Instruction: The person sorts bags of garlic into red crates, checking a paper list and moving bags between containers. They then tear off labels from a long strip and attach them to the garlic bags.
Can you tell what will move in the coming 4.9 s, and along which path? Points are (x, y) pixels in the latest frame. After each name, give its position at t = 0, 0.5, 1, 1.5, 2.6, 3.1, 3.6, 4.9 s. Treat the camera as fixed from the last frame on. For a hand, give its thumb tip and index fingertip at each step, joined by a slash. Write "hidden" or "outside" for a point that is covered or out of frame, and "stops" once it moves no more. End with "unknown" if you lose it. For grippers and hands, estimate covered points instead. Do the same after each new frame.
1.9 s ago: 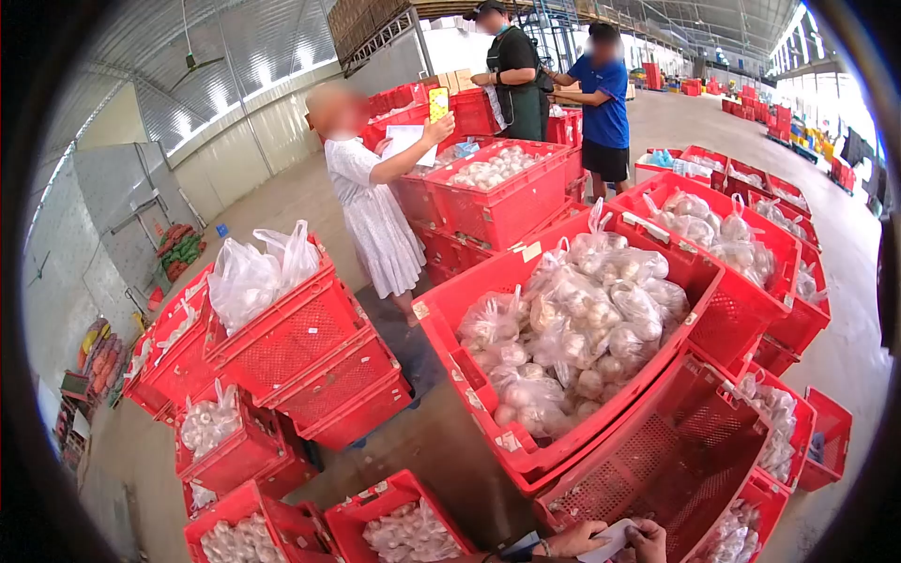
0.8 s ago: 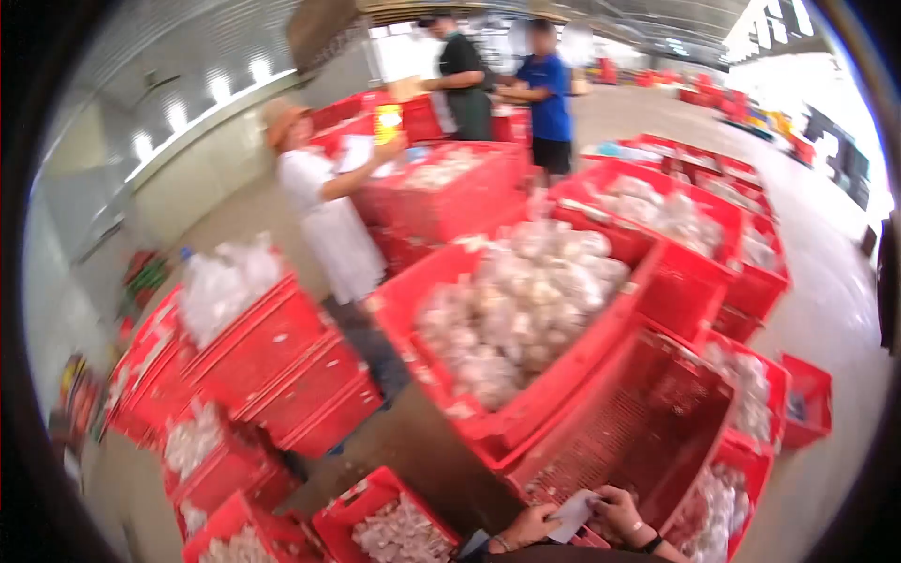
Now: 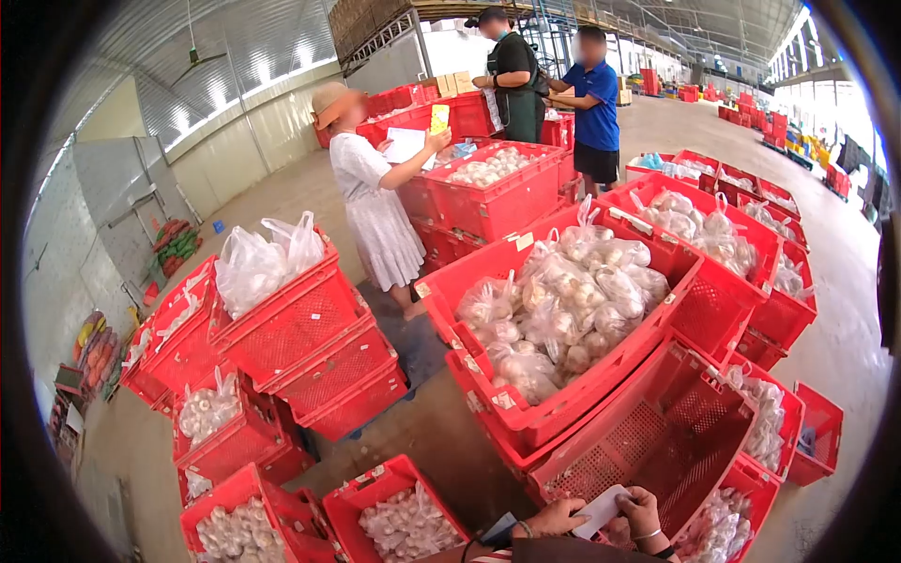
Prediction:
right hand: (619, 495)/(618, 498) (620, 496)/(620, 498) (617, 496)/(619, 498) (617, 496)/(620, 498) (618, 494)/(620, 494) (613, 496)/(615, 496) (632, 491)/(628, 495) (596, 519)/(594, 513)

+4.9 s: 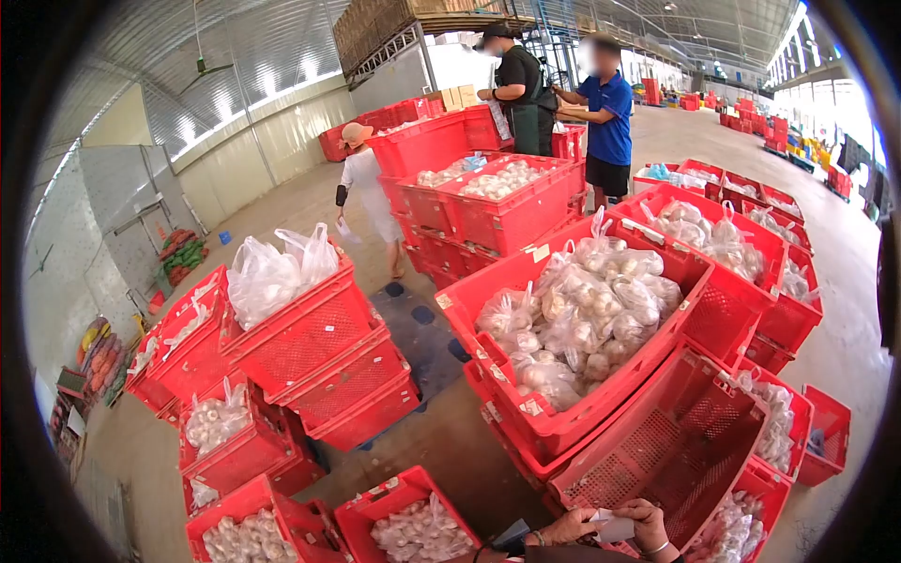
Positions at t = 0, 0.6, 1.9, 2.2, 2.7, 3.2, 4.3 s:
folded white paper list: (614, 526) (614, 525) (734, 496) stops
clear bag of garlic: hidden hidden (715, 548) (704, 542) (721, 499) (724, 483) (724, 483)
clear bag of garlic: hidden hidden (750, 539) (750, 539) (750, 539) (749, 531) outside
left hand: (601, 524)/(606, 522) (608, 517)/(611, 516) (739, 488)/(735, 485) stops
right hand: (619, 521)/(617, 516) (627, 516)/(628, 517) (729, 560)/(748, 548) (722, 553)/(739, 537) (762, 490)/(762, 492) (748, 537)/(760, 526) outside

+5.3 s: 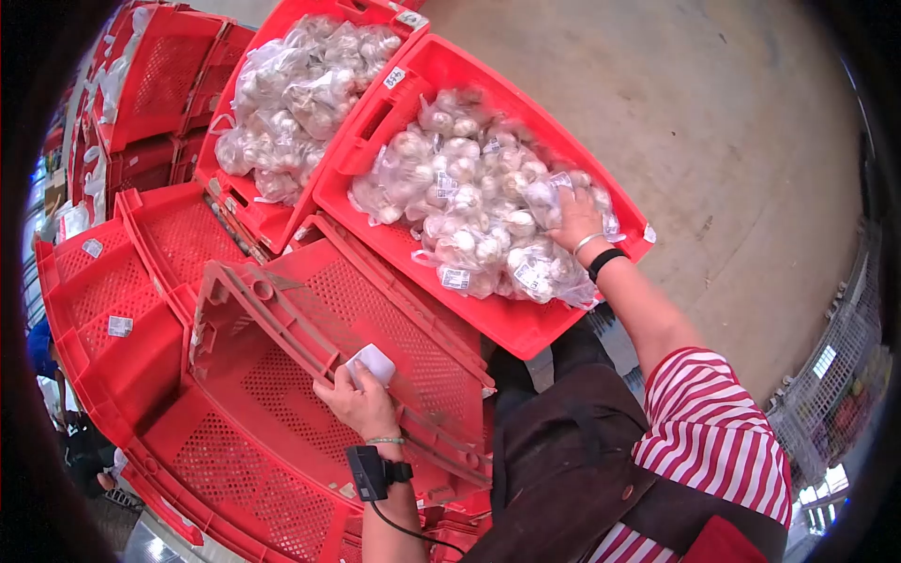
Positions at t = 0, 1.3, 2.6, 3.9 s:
clear bag of garlic: (556, 200) (446, 116) stops
clear bag of garlic: (542, 270) (521, 295) (514, 303) (514, 303)
right hand: (555, 230)/(564, 190) (511, 323)/(511, 292) (435, 208)/(435, 178) (561, 260)/(571, 234)

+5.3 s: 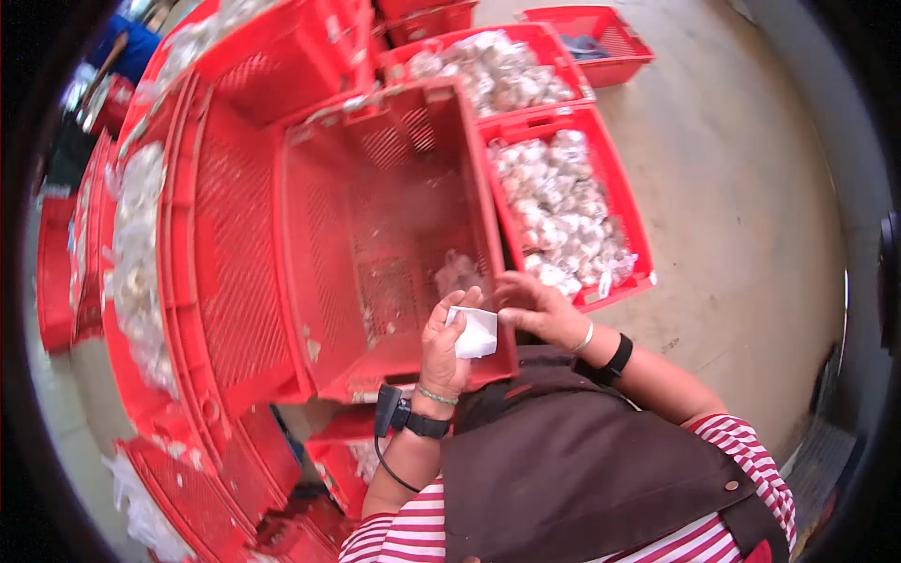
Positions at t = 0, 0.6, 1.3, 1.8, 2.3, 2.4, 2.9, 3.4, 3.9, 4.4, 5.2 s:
folded white paper list: (473, 332) (617, 372) (627, 454) hidden hidden hidden hidden hidden hidden hidden hidden
red crate of label strips: (588, 42) (588, 42) (588, 42) (588, 42) (588, 42) (588, 42) (588, 42) (580, 44) (600, 67) (650, 134) (649, 165)
left hand: (464, 314)/(461, 293) (618, 352)/(608, 361) (502, 331)/(495, 330) (646, 317)/(633, 314) (641, 287)/(641, 293) (651, 256)/(648, 260) (664, 202)/(661, 210) (706, 176)/(705, 184) (720, 225)/(717, 232) (692, 310)/(688, 313) (704, 246)/(687, 242)
right hand: (504, 316)/(499, 278) (631, 363)/(627, 362) (632, 458)/(631, 460) (692, 394)/(691, 393) (743, 248)/(740, 248) (741, 232)/(738, 233) (698, 110)/(695, 107) (640, 67)/(631, 57) (647, 93)/(647, 95) (683, 166)/(685, 164) (683, 197)/(684, 195)

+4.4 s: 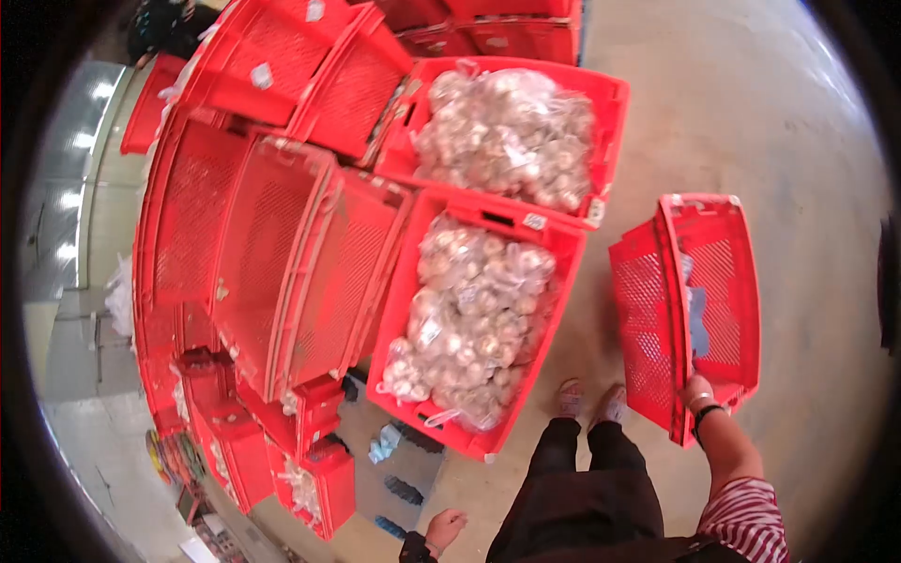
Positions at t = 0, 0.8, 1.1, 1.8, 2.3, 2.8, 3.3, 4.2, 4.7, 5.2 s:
red crate of label strips: (687, 312) (673, 344) stops
long blue-backed label strip: (696, 168) (696, 168) (680, 337) (720, 475) outside outside outside outside outside outside
left hand: (464, 518)/(464, 515) (587, 488)/(578, 466) (577, 479)/(571, 462) (592, 503)/(587, 495) outside unknown
right hand: (679, 387)/(688, 385) (664, 411)/(669, 408) (676, 380)/(684, 377) (726, 495)/(726, 493) outside outside (662, 524)/(631, 532) outside (640, 536)/(667, 513) (629, 543)/(640, 531)

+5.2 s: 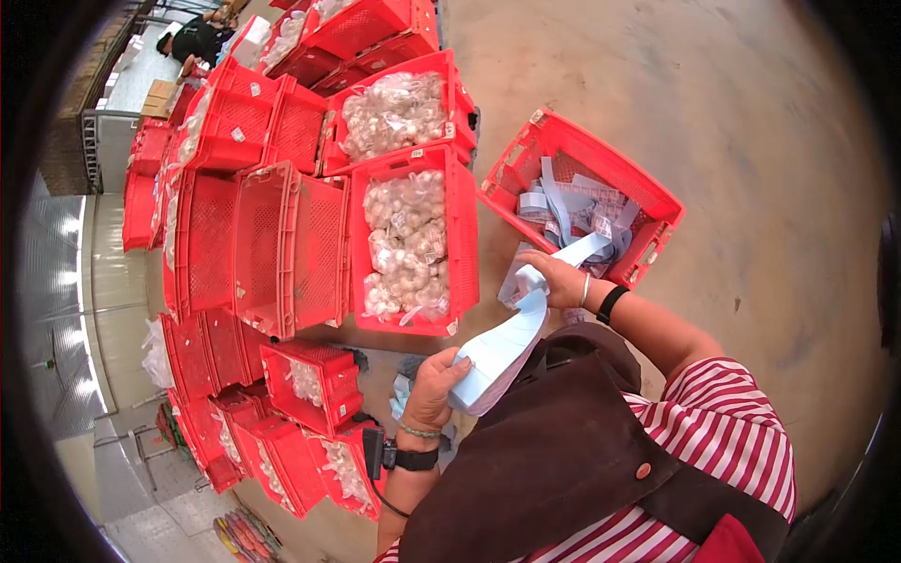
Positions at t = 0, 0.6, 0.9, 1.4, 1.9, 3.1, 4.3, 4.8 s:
long blue-backed label strip: (507, 338) (465, 373) (363, 403) (318, 455) (340, 459) (318, 461) (351, 427) (371, 436)
left hand: (470, 359)/(479, 354) (431, 399)/(439, 391) (363, 428)/(364, 414) (338, 468)/(331, 464) (373, 479)/(356, 472) (350, 509)/(351, 509) (359, 438)/(349, 424) (374, 460)/(361, 445)
right hand: (535, 299)/(522, 269) (586, 238)/(583, 235) (606, 233)/(626, 200) (356, 462)/(347, 444) (331, 454)/(332, 456) (283, 397)/(275, 376) (369, 419)/(371, 404) (527, 443)/(535, 445)

